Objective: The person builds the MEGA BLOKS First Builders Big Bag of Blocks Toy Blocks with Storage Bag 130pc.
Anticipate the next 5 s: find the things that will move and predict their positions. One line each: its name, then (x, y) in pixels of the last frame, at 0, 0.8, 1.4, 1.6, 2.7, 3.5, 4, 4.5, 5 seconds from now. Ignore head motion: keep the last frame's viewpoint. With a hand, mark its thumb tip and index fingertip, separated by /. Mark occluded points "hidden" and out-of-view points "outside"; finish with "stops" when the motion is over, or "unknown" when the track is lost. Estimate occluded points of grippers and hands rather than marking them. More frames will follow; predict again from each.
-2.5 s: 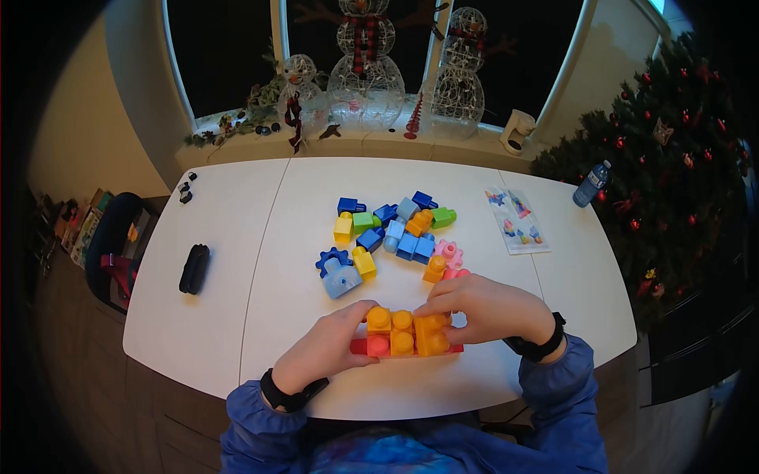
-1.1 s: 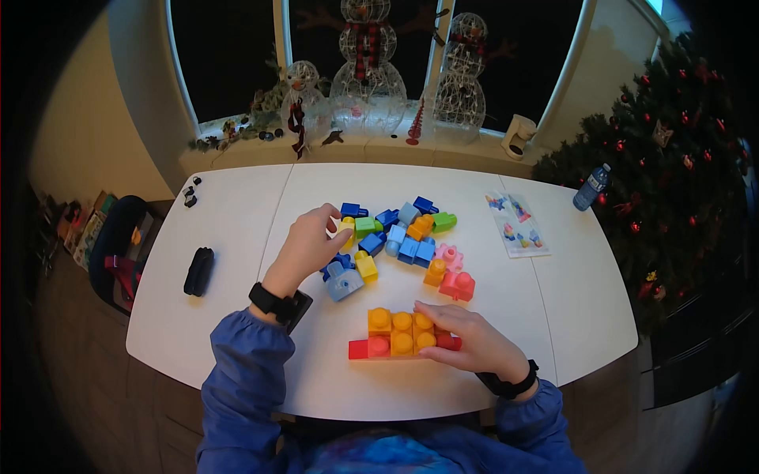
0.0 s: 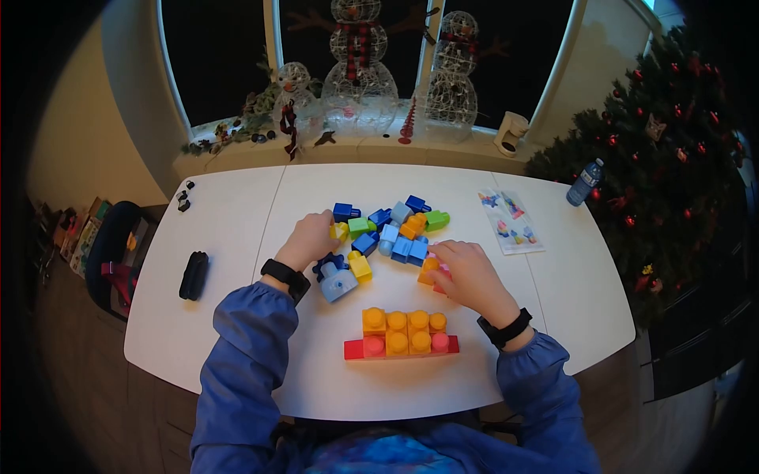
orange single-stud block: (428, 270) (440, 317) (441, 315) (442, 316) (440, 321) (442, 320) (440, 318) (441, 315) (442, 310)
orange two-stud block: (414, 226) (414, 226) (423, 224) (421, 223) (409, 320) (408, 314) stops
light blue block with axle peg: (337, 282) (337, 282) (337, 282) (337, 282) (337, 282) (338, 283) (336, 276) (384, 339) (385, 338)
left hand: (337, 244)/(329, 226) (335, 250)/(330, 232) (419, 228)/(417, 218) (414, 232)/(412, 221) (392, 330)/(400, 316) (343, 292)/(330, 259) (340, 297)/(329, 257) (372, 361)/(380, 334) (371, 359)/(383, 333)
right hand: (431, 274)/(431, 255) (445, 327)/(438, 306) (446, 327)/(439, 305) (447, 325)/(439, 305) (430, 328)/(421, 309) (426, 328)/(418, 309) (426, 325)/(417, 306) (443, 325)/(435, 302) (450, 317)/(444, 292)

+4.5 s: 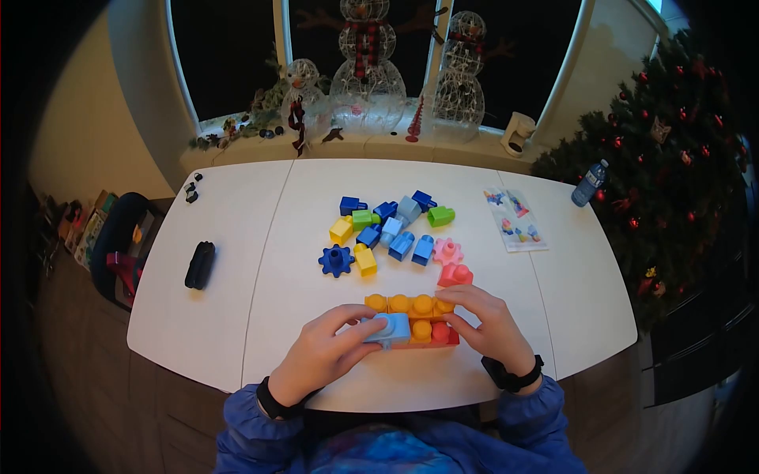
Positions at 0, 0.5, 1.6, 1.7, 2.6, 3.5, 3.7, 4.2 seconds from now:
pink block with axle peg: (455, 276) (454, 275) (434, 323) stops
yellow block: (364, 261) (364, 261) (364, 261) (364, 261) (366, 260) (380, 291) stops
left hand: (375, 351)/(383, 323) (374, 349)/(387, 322) (369, 342)/(382, 315) (368, 342)/(382, 313) (366, 263)/(355, 237) (373, 308)/(379, 277) (364, 307)/(376, 287) (366, 310)/(376, 286)
right hand: (446, 317)/(439, 293) (453, 309)/(448, 284) (443, 332)/(444, 318) (442, 333)/(445, 319) stops

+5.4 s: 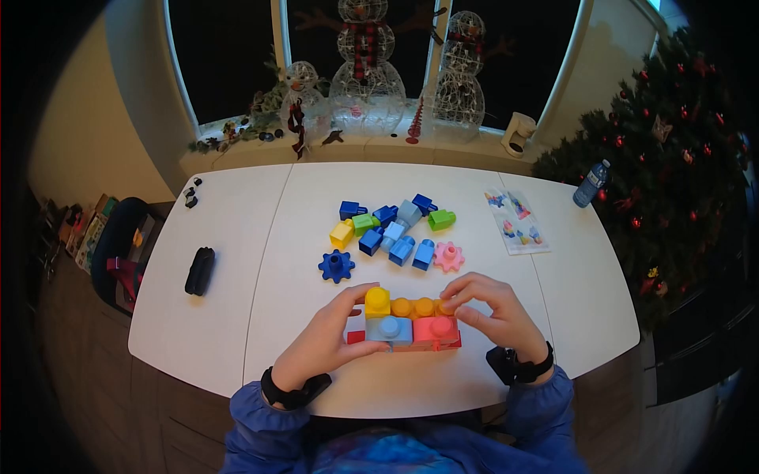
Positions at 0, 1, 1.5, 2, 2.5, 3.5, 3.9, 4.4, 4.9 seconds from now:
dark blue block: (371, 242) (397, 243) (398, 299) stops
dark blue block: (385, 214) (385, 214) (385, 214) (385, 214) (384, 219) (484, 281) (482, 275) (424, 303) (423, 298)
right hand: (449, 320)/(447, 306) (402, 259)/(392, 229) (403, 315)/(397, 287) (396, 231)/(392, 214) (394, 222)/(382, 210) (476, 284)/(472, 263) (485, 291)/(475, 265) (437, 311)/(417, 284) (437, 292)/(422, 264)

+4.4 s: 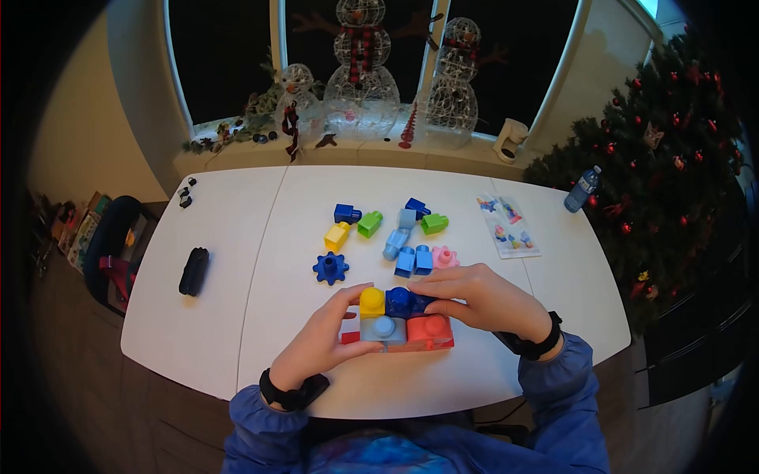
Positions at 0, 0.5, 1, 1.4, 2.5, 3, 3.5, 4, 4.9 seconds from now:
yellow block: (338, 236) (338, 236) (341, 233) (388, 234) (448, 296) (442, 295) stops
right hand: (432, 311)/(412, 285) (432, 293)/(417, 266) (433, 283)/(425, 266) (434, 267)/(432, 229) (454, 309)/(452, 276) (442, 310)/(443, 283) stops

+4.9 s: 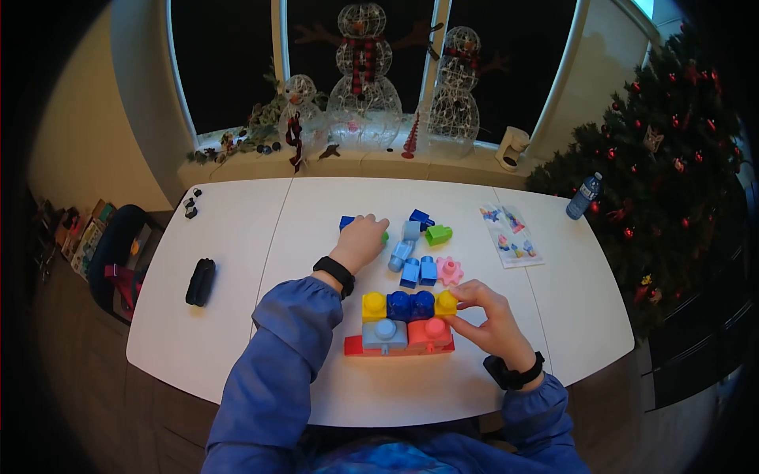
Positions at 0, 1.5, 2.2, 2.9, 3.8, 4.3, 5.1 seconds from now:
dark blue block: (421, 219) (421, 219) (417, 217) (404, 290) stops
dark blue block: (346, 223) (346, 223) (346, 223) (346, 223) (354, 227) (360, 208) (434, 290)
green block: (382, 237) (375, 297) stops
left hand: (380, 243)/(383, 228) (394, 338)/(378, 275) (392, 340)/(375, 274) (392, 339)/(376, 273) (345, 234)/(355, 210) (355, 223)/(354, 202) (391, 319)/(391, 273)
right hand: (446, 319)/(449, 292) (448, 316)/(447, 293) (420, 227)/(419, 212) (410, 302)/(402, 267) (454, 315)/(444, 294) (454, 316)/(445, 294) (441, 303)/(442, 264)

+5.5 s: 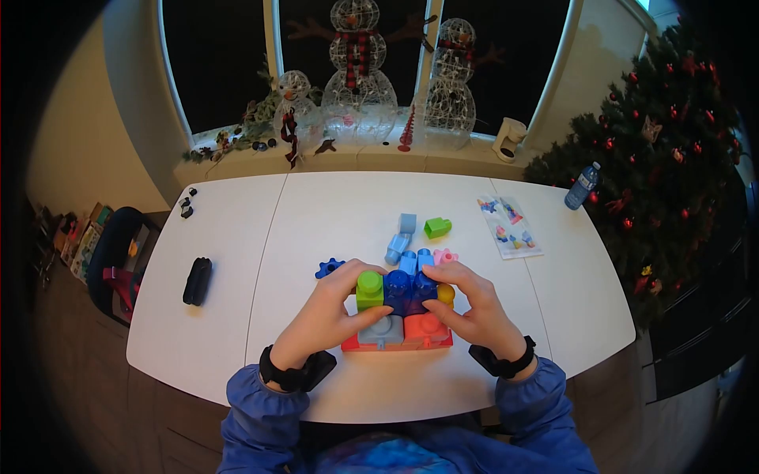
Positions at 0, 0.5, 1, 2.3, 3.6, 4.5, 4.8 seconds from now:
green block: (438, 228) (438, 228) (437, 240) (447, 287) stops
left hand: (386, 313)/(387, 276) (390, 325)/(372, 272) (388, 326)/(377, 285) stops
right hand: (427, 306)/(424, 271) (447, 236)/(439, 219) (449, 227)/(436, 212) (445, 305)/(430, 264) (409, 257)/(386, 242) (430, 270)/(413, 260) (423, 259)/(423, 232)

